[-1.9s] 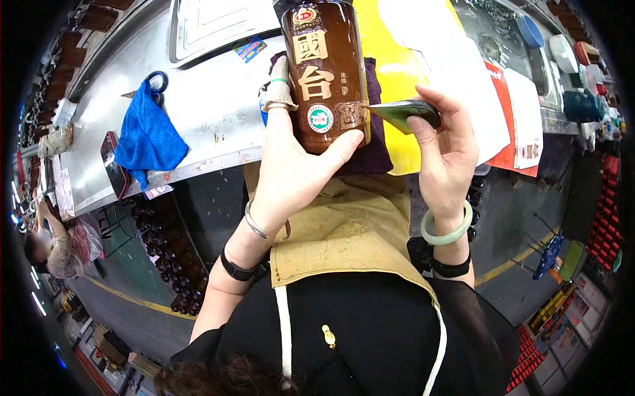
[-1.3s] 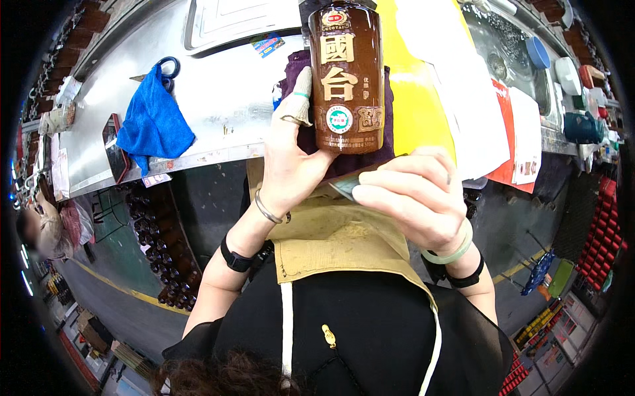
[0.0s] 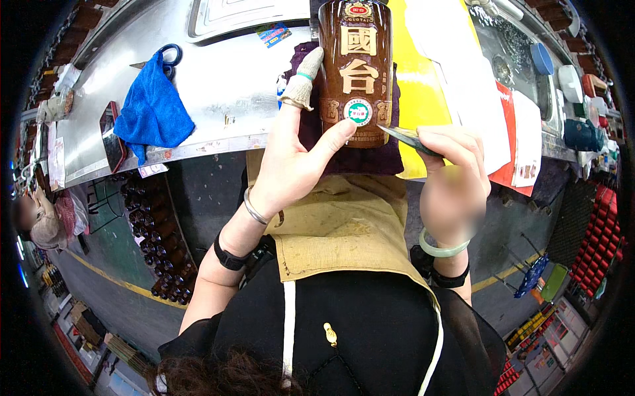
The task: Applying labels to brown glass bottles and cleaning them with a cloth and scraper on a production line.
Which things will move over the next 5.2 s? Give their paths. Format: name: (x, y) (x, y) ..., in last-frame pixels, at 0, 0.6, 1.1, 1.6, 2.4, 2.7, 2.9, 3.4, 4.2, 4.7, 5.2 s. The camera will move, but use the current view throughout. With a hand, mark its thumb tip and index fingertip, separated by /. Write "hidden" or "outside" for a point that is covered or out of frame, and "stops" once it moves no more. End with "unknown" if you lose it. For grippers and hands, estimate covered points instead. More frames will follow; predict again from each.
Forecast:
dark green scraper: (411, 140) (436, 146) (442, 138) (434, 139) (423, 142) (428, 144) (425, 143) (376, 159) (389, 118) (350, 145) (374, 83)
left hand: (352, 126)/(318, 56) (348, 161)/(351, 127) (338, 146)/(328, 95) (367, 128)/(325, 58) (345, 130)/(314, 56) (322, 125)/(298, 59) (349, 163)/(366, 135) (316, 136)/(323, 112) (322, 133)/(312, 85) (334, 136)/(318, 81) (341, 131)/(316, 79)
right hand: (420, 146)/(420, 136) (433, 145)/(447, 137) (444, 144)/(455, 131) (436, 146)/(447, 133) (421, 151)/(434, 136) (425, 151)/(438, 136) (422, 148)/(434, 136) (402, 173)/(394, 161) (396, 151)/(386, 137) (373, 152)/(363, 134) (398, 107)/(391, 90)

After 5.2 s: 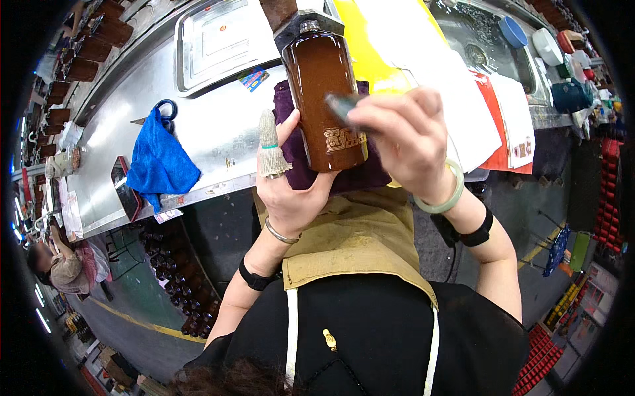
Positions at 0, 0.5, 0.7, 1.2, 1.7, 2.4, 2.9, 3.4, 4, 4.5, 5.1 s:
dark green scraper: (343, 109) (319, 152) (335, 101) (304, 200) (323, 186) (417, 147) (408, 147) (399, 88) (323, 195) (369, 79) (419, 97)
left hand: (328, 156)/(294, 116) (325, 165)/(295, 121) (340, 156)/(282, 105) (316, 167)/(297, 109) (325, 159)/(296, 107) (315, 170)/(320, 157) (338, 165)/(366, 149) (334, 161)/(365, 142) (327, 165)/(291, 112) (333, 157)/(289, 106) (314, 165)/(329, 125)
right hand: (370, 125)/(359, 112) (343, 146)/(332, 136) (363, 117)/(348, 115) (336, 196)/(320, 192) (358, 190)/(331, 187) (427, 134)/(430, 116) (416, 136)/(417, 118) (405, 90)/(407, 65) (348, 187)/(326, 185) (378, 91)/(371, 79) (419, 96)/(430, 81)

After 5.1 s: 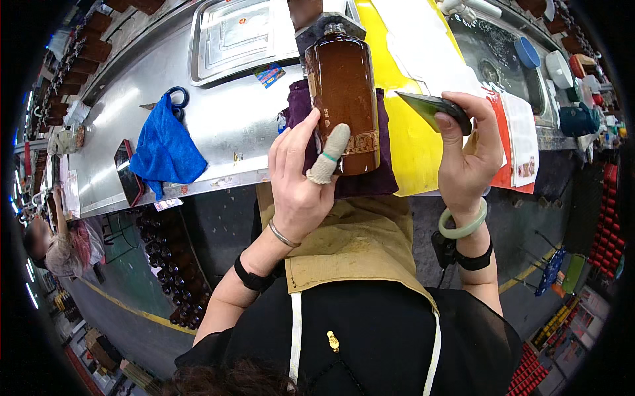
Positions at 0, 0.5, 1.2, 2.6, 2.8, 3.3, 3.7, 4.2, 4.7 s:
dark green scraper: (435, 111) (360, 137) (328, 219) (377, 209) (375, 193) (390, 151) (388, 143) (407, 140) (383, 138)
left hand: (323, 167)/(343, 129) (328, 170)/(322, 138) (332, 168)/(318, 126) (322, 175)/(331, 146) (318, 168)/(330, 137) (325, 165)/(331, 135) (320, 164)/(328, 132) (335, 172)/(352, 138) (346, 169)/(333, 117)
right hand: (435, 110)/(447, 96) (378, 167)/(365, 154) (365, 212)/(343, 204) (374, 196)/(380, 176) (372, 178)/(380, 158) (362, 142)/(386, 125) (365, 136)/(385, 118) (414, 129)/(416, 110) (385, 127)/(392, 107)

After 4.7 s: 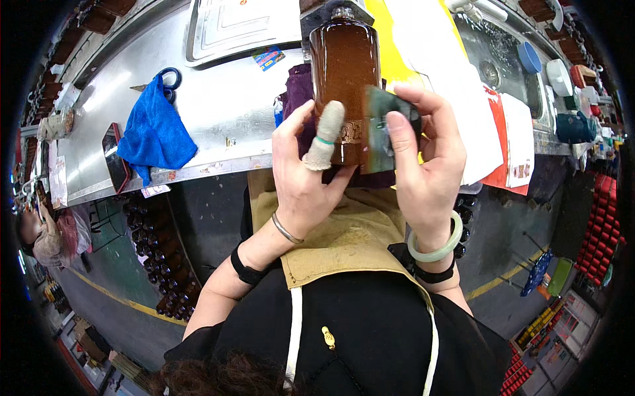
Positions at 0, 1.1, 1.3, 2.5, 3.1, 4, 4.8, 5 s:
dark green scraper: (387, 129) (409, 145) (386, 163) (406, 148) (346, 188) (359, 175) (435, 125) (419, 132)
left hand: (343, 160)/(336, 104) (339, 165)/(360, 151) (327, 160)/(334, 142) (322, 163)/(334, 143) (343, 148)/(317, 95) (327, 155)/(311, 103) (339, 155)/(342, 123) (315, 158)/(327, 125)
right hand: (390, 118)/(398, 97) (417, 132)/(421, 123) (393, 147)/(398, 134) (381, 145)/(393, 122) (371, 182)/(358, 174) (371, 192)/(357, 193) (433, 127)/(450, 114) (426, 120)/(441, 103)

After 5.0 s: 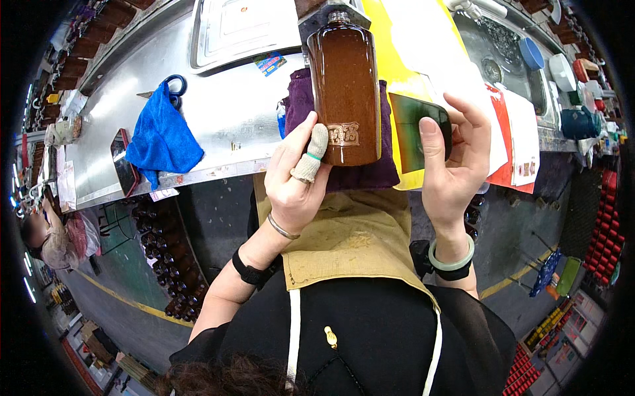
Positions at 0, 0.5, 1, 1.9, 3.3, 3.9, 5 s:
dark green scraper: (417, 132) (412, 142) (406, 133) (397, 140) (371, 153) (340, 189) hidden
left hand: (318, 160)/(327, 128) (315, 161)/(326, 127) (350, 154)/(342, 122) (323, 161)/(323, 122) (328, 159)/(319, 114) (335, 151)/(315, 102) (350, 162)/(343, 118)
right hand: (423, 120)/(437, 103) (417, 127)/(426, 119) (415, 117)/(421, 106) (401, 122)/(409, 116) (367, 185)/(360, 171) (355, 194)/(354, 182) outside

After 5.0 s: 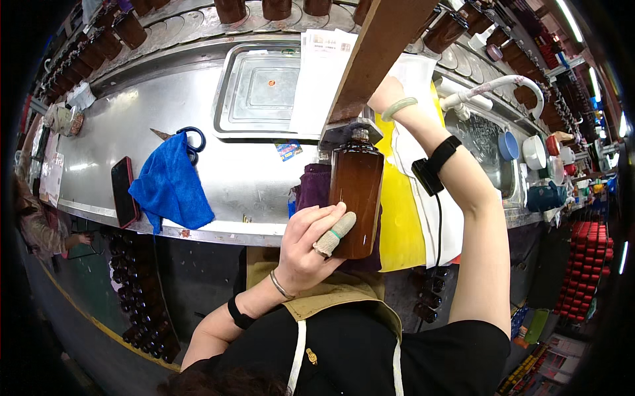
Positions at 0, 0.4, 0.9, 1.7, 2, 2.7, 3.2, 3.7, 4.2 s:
dark green scraper: hidden hidden hidden (395, 203) (413, 172) (394, 163) (394, 158) stops
clear label with small gold text: hidden hidden hidden (360, 208) (357, 193) (354, 192) stops
left hand: (343, 247)/(347, 216) (342, 246)/(345, 213) (341, 245)/(345, 210) (351, 263)/(321, 176) (352, 225)/(314, 171) (356, 220)/(327, 172) stops
right hand: (365, 90)/(354, 85) (354, 83)/(373, 84) (377, 76)/(381, 77) (363, 205)/(362, 179) (381, 165)/(393, 139) (353, 159)/(367, 138) stops

